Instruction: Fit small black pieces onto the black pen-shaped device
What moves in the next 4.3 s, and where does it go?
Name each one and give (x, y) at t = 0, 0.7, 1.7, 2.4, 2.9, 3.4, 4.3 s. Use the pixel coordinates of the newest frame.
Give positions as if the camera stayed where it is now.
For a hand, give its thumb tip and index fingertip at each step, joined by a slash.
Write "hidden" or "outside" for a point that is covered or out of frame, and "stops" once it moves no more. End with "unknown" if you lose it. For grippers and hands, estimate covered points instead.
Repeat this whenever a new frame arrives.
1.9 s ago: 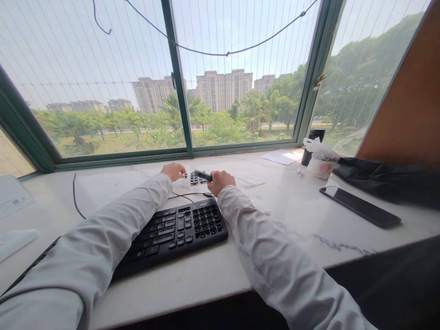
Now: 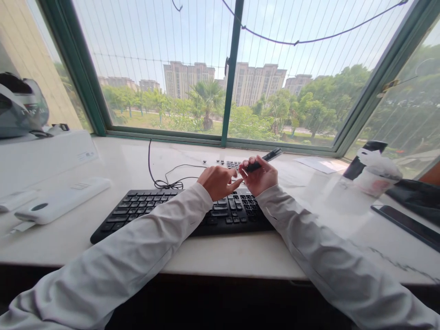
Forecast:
black pen-shaped keycap puller: (263, 161) (264, 158) (244, 170) (244, 169) (240, 170) (241, 169) (237, 169)
left hand: (242, 181)/(233, 180) (247, 185)/(233, 186) (226, 178)/(217, 179) stops
right hand: (257, 156)/(255, 163) (258, 149)/(255, 163) (238, 167)/(238, 171) (237, 163)/(238, 168) (233, 164)/(236, 170) (232, 163)/(236, 170) (229, 167)/(232, 171)

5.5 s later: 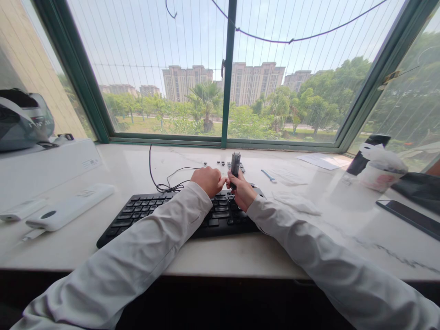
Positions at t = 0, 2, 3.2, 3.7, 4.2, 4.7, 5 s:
black pen-shaped keycap puller: (235, 170) hidden (256, 163) (243, 167) (243, 168) (234, 169) (232, 170)
left hand: (225, 178)/(217, 181) (231, 200)/(234, 192) (230, 196)/(232, 198) (224, 183)/(224, 184) (225, 184)/(226, 184) (224, 184)/(221, 185) (225, 188)/(223, 187)

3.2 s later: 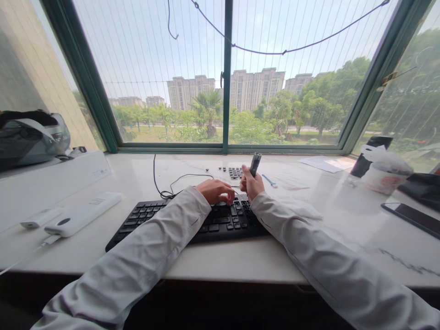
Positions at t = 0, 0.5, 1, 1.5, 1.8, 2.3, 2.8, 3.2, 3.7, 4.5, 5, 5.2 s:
black pen-shaped keycap puller: (254, 169) (242, 173) (242, 173) (233, 175) (231, 177) (232, 177) (233, 177) (247, 169) (252, 173) (263, 169) (259, 165) (248, 167)
small black keycap: hidden hidden hidden hidden hidden hidden hidden hidden (235, 192) (231, 198) (234, 198) (231, 180)
left hand: (230, 202)/(232, 203) (225, 189)/(225, 190) (225, 189)/(226, 189) (224, 190)/(222, 190) (226, 194)/(224, 193) (229, 205)/(228, 200) (229, 205)/(227, 200) (233, 202)/(234, 194) (236, 198)/(236, 189) (231, 203)/(232, 199) (234, 201)/(234, 199) (233, 182)/(231, 180)
right hand: (242, 165)/(246, 176) (231, 172)/(234, 177) (230, 172)/(235, 174) (223, 177)/(227, 183) (220, 184)/(225, 186) (222, 183)/(225, 187) (222, 182)/(227, 186) (235, 169)/(239, 177) (247, 163)/(247, 175) (258, 160)/(257, 170) (248, 161)/(254, 169) (236, 170)/(236, 175)

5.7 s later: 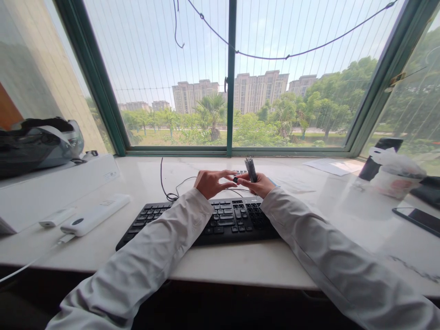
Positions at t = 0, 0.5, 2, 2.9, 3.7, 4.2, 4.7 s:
black pen-shaped keycap puller: (252, 171) (248, 173) (255, 179) stops
small black keycap: (235, 180) (233, 182) (222, 171) stops
left hand: (237, 185)/(236, 175) (238, 187)/(234, 181) (224, 175)/(223, 172) (221, 175)/(223, 172) (222, 174)/(223, 172) (221, 170)/(221, 170) (221, 171)/(222, 170)
right hand: (238, 180)/(236, 182) (236, 183)/(236, 186) (259, 183)/(261, 183) stops

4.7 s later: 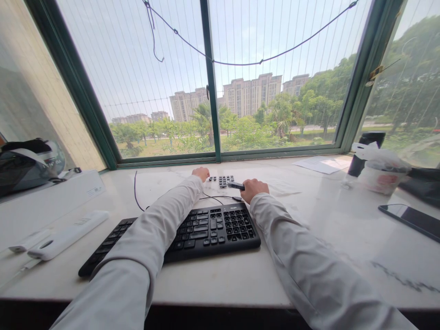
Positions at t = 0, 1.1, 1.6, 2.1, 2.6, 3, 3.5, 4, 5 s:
black pen-shaped keycap puller: (237, 186) (237, 186) (237, 186) (238, 182) (234, 179) (229, 175) (241, 178) (240, 182) (230, 189)
left hand: (208, 178)/(209, 177) (212, 181)/(210, 179) (212, 181)/(210, 178) (210, 180)/(208, 177) (209, 190)/(204, 191) (212, 200)/(205, 203) (222, 209)/(220, 204) (220, 209)/(212, 210) (216, 204)/(209, 208)

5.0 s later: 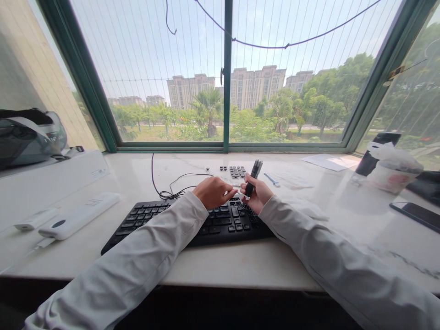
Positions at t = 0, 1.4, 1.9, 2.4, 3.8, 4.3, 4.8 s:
black pen-shaped keycap puller: (253, 178) (248, 179) (244, 180) (242, 178) hidden (252, 179) (245, 178)
left hand: (237, 192)/(227, 197) (231, 184)/(222, 190) (231, 184)/(224, 190) (232, 186)/(225, 192) stops
right hand: (244, 173)/(247, 181) (237, 177)/(241, 184) (234, 179)/(236, 186) (231, 179)/(234, 185) unknown

